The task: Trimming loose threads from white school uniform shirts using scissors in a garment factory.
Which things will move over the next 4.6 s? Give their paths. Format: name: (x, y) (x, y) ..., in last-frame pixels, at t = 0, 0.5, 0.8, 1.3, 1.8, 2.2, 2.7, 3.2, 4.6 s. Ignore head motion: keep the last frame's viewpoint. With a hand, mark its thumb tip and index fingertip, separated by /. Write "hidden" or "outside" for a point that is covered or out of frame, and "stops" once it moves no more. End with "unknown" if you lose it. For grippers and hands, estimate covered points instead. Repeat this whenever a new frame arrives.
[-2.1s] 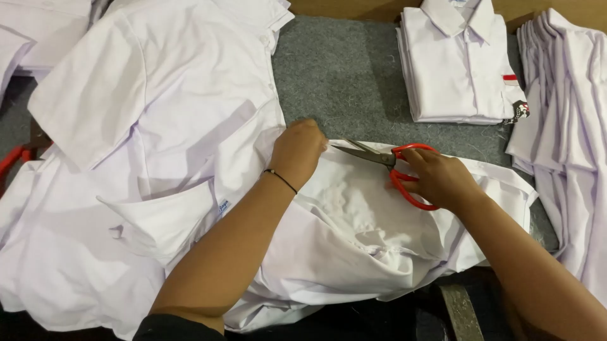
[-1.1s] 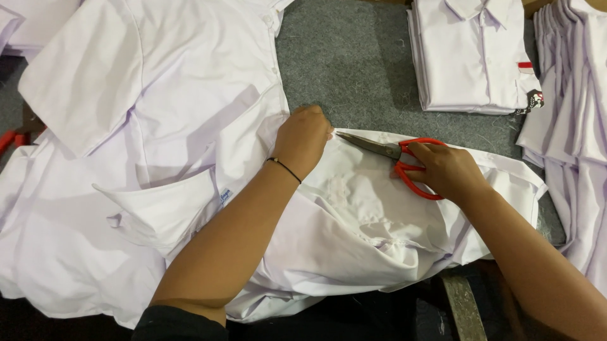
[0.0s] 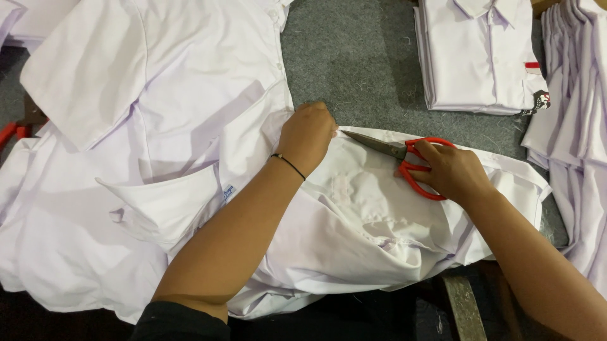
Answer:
right hand: (407, 173)/(420, 151) (407, 177)/(417, 150) (398, 171)/(408, 144) (400, 171)/(411, 148) (399, 172)/(411, 148) (397, 171)/(411, 151) stops

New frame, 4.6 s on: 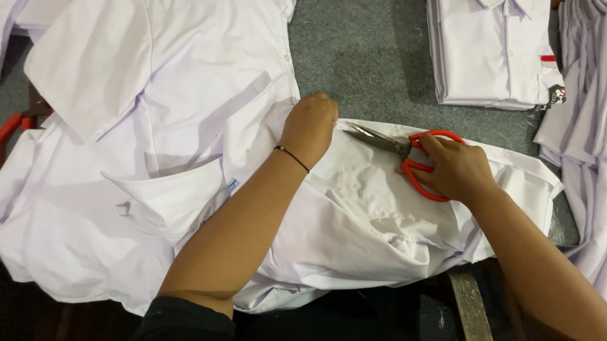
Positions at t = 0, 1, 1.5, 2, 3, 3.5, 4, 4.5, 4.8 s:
red-handled scissors: (404, 148) (401, 148) (402, 147) (407, 146) (403, 144) (402, 143) (414, 141) (480, 122) (496, 145)
white uniform shirt: (335, 209) (335, 208) (335, 208) (336, 208) (335, 207) (335, 207) (334, 207) (343, 214) (349, 212)
left hand: (329, 122)/(331, 125) (330, 121)/(332, 125) (331, 121)/(331, 125) (328, 121)/(331, 125) (340, 113)/(336, 120) (340, 114)/(339, 122) (338, 99)/(336, 104) (345, 115)/(351, 101) (402, 132)/(407, 129)
right hand: (411, 173)/(425, 146) (406, 168)/(419, 149) (410, 169)/(423, 149) (411, 174)/(428, 150) (412, 170)/(422, 144) (409, 166)/(422, 144) (417, 159)/(435, 143) (466, 143)/(486, 142) (479, 169)/(518, 155)

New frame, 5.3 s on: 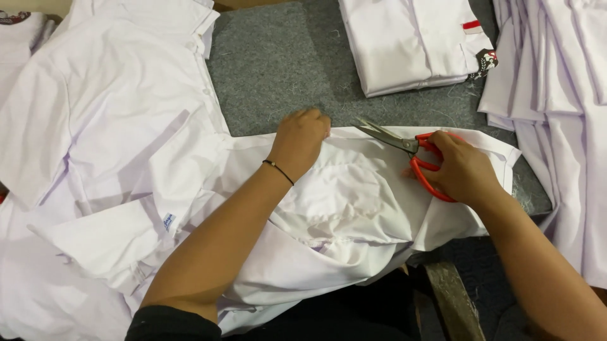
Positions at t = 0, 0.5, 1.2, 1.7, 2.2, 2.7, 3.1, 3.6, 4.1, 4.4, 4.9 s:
red-handled scissors: (412, 146) (391, 145) (395, 138) (386, 164) (368, 169) (368, 169) (375, 169) (364, 172) (362, 179) (375, 175) (400, 166)
left hand: (305, 134)/(322, 138) (323, 130)/(319, 133) (317, 127)/(319, 135) (321, 141)/(320, 125) (322, 140)/(320, 133) (319, 138)/(317, 131) (318, 142)/(315, 125) (319, 142)/(314, 126) (320, 142)/(317, 128) (317, 141)/(319, 127) (321, 134)/(322, 132)
right hand: (411, 168)/(425, 148) (393, 169)/(407, 140) (398, 160)/(408, 134) (388, 164)/(398, 195) (369, 163)/(381, 202) (370, 163)/(380, 200) (385, 158)/(382, 200) (381, 156)/(362, 206) (386, 166)/(361, 210) (398, 170)/(370, 204) (383, 201)/(404, 184)

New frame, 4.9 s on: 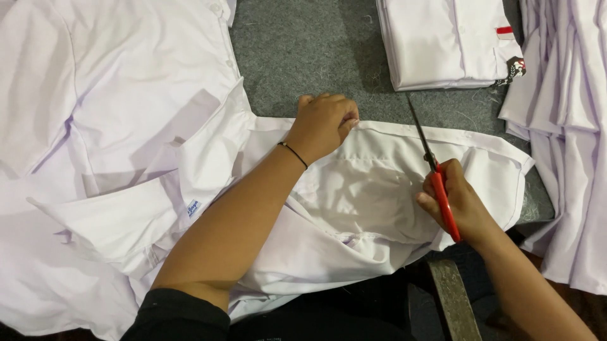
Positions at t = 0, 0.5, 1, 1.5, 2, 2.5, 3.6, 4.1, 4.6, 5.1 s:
red-handled scissors: (432, 164) (409, 162) (407, 157) (406, 156) (407, 155) (445, 121) (475, 110) (517, 120) (515, 121) (505, 118)
left hand: (353, 123)/(354, 121) (352, 119)/(353, 117) (352, 115)/(350, 122) (349, 113)/(350, 121) (350, 107)/(354, 113) (346, 113)/(344, 107) (366, 112)/(360, 118) (405, 132)/(397, 129) (404, 125)/(400, 128) (398, 144)/(402, 132)
right hand: (413, 198)/(432, 183) (405, 188)/(429, 165) (400, 181)/(427, 159) (400, 178)/(435, 172) (400, 177)/(434, 171) (424, 145)/(452, 144) (462, 121)/(460, 128) (509, 130)/(488, 130) (505, 130)/(489, 131) (497, 126)/(483, 127)

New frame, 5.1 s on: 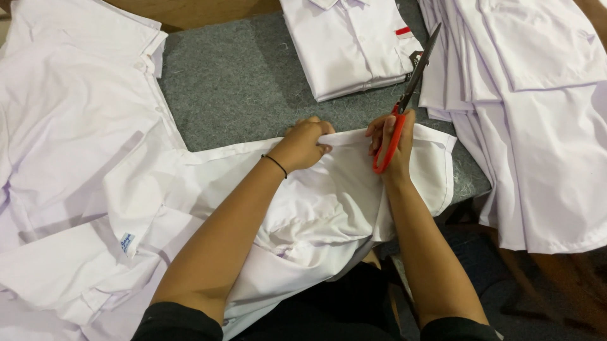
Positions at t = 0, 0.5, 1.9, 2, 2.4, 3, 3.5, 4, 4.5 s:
red-handled scissors: (401, 106) (383, 106) (385, 108) (403, 107) (450, 113) (433, 101) (466, 92) (430, 124) (423, 112)
white uniform shirt: (259, 228) (257, 225) (256, 227) (256, 227) (256, 227) (257, 226) (257, 228) (248, 213) (249, 210)
left hand: (328, 148)/(331, 137) (335, 149)/(335, 139) (333, 146)/(335, 137) (332, 147)/(332, 138) (321, 136)/(323, 131) (302, 133)/(304, 131) (296, 132)/(307, 132) (242, 111)/(243, 110) (337, 141)/(341, 131)
right hand: (394, 115)/(390, 117) (376, 117)/(378, 120) (380, 118)/(379, 119) (393, 116)/(392, 117) (441, 117)/(429, 117) (408, 123)/(433, 122) (446, 108)/(463, 116) (406, 153)/(429, 142) (402, 129)/(417, 128)

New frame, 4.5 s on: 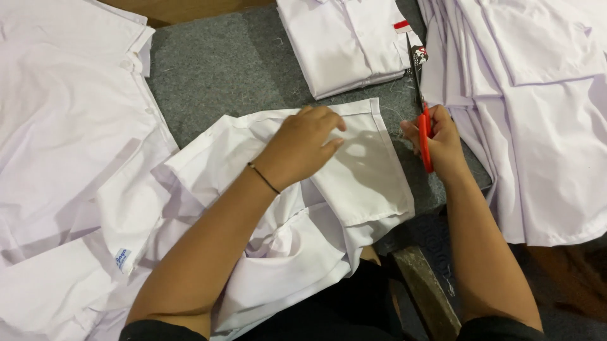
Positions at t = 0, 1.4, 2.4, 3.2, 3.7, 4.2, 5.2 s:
red-handled scissors: (423, 109) (426, 109) (435, 146) (428, 156) stops
white uniform shirt: (249, 216) (259, 211) (231, 235) (219, 234) (222, 229) (222, 231) (224, 247)
left hand: (337, 142)/(341, 131) (365, 88)/(361, 108) (193, 223)/(186, 194) (41, 272)/outside (84, 261)/(54, 206) (132, 308)/(180, 298) (198, 305)/(203, 285)
right hand: (403, 127)/(417, 125) (410, 121)/(420, 121) (425, 153)/(449, 162) (404, 167)/(407, 150) (406, 147)/(422, 129) (362, 236)/(360, 235) (417, 182)/(416, 184)

